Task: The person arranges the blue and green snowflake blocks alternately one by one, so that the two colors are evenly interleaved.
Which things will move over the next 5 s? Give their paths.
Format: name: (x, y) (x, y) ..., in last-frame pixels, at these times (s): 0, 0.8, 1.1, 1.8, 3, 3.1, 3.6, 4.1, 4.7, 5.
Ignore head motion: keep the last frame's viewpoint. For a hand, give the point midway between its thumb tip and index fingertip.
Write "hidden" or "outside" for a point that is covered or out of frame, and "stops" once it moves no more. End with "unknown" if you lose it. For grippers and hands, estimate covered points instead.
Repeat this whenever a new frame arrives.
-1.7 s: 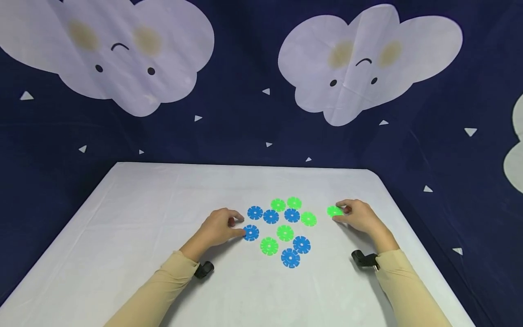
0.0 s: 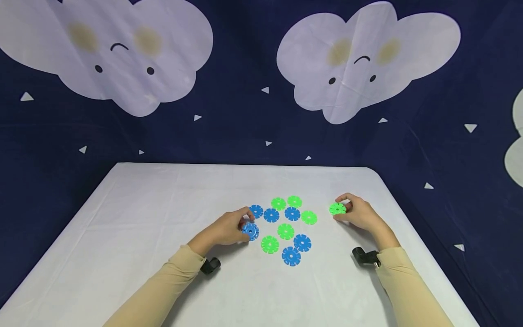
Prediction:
blue snowflake block: (251, 231) (247, 231) (222, 210) (165, 192) (166, 195) (167, 196) (168, 196) (173, 198) stops
green snowflake block: (337, 209) (339, 210) (338, 210) (339, 210) (334, 205) (330, 202) (287, 187) (243, 188) (208, 197) (198, 200)
left hand: (252, 233) (248, 234) (225, 213) (168, 194) (167, 196) (167, 196) (169, 196) (173, 199) stops
right hand: (337, 211) (338, 211) (338, 212) (337, 212) (332, 207) (328, 203) (285, 188) (240, 190) (207, 199) (197, 201)

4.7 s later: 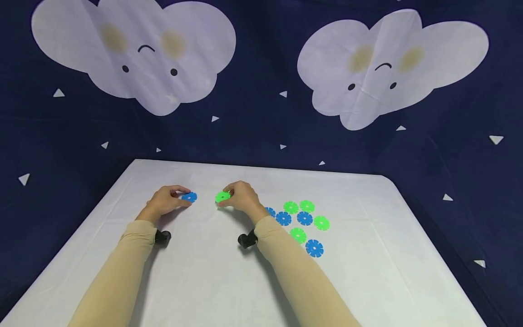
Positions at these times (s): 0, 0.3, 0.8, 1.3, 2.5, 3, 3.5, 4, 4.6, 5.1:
green snowflake block: (222, 197) (212, 199) (209, 198) stops
left hand: (190, 198) (190, 198) (190, 198) (189, 198) (190, 198) (190, 198) (197, 197) (204, 199) stops
right hand: (221, 198) (211, 201) (206, 199) (207, 199) (206, 199) (209, 198) (232, 195) (255, 206) (266, 214) (266, 216)

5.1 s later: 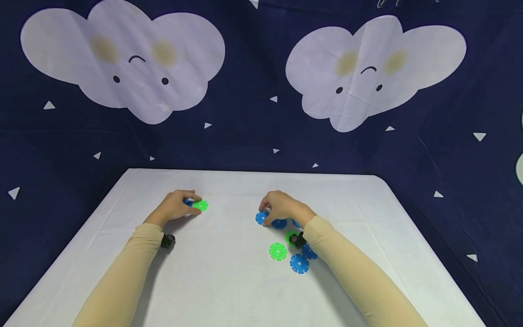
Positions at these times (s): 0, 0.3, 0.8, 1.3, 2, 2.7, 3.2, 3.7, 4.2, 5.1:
blue snowflake block: (263, 218) (262, 217) (263, 218) (262, 218) (262, 217) (261, 217) (260, 218) (257, 217) (243, 210) (220, 206)
right hand: (261, 220) (262, 220) (263, 220) (262, 220) (262, 221) (260, 220) (259, 221) (256, 219) (243, 211) (219, 206)

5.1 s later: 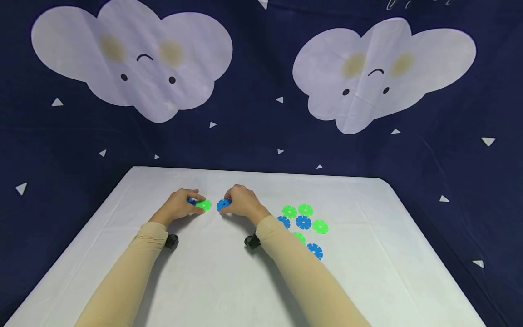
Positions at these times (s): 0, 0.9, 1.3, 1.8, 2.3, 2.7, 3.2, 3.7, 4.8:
right hand: (223, 206) (219, 206) (219, 206) (220, 206) (220, 205) (219, 206) (220, 206) (243, 206) (280, 251)

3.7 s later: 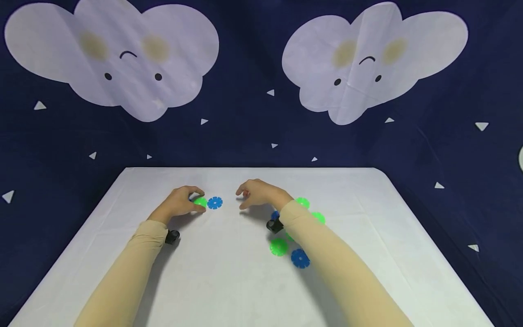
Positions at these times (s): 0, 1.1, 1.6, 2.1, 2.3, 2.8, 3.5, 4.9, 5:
green snowflake block: (279, 247) (279, 247) (278, 246) (278, 246) (278, 246) (277, 247) (277, 247) (243, 203) (241, 203)
left hand: (205, 202) (216, 203) unknown
right hand: (238, 202) (276, 246) (279, 250) (279, 251) (278, 251) (277, 252) (278, 251) (243, 206) (241, 206)

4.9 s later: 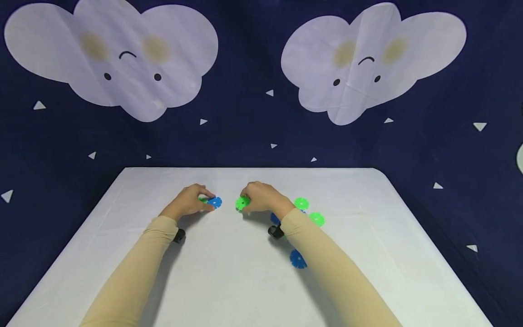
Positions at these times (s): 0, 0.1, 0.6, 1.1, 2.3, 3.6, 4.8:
green snowflake block: (243, 203) (241, 203) (233, 202) stops
right hand: (243, 206) (241, 206) (233, 204) (228, 203) (229, 203) (229, 203) (248, 199)

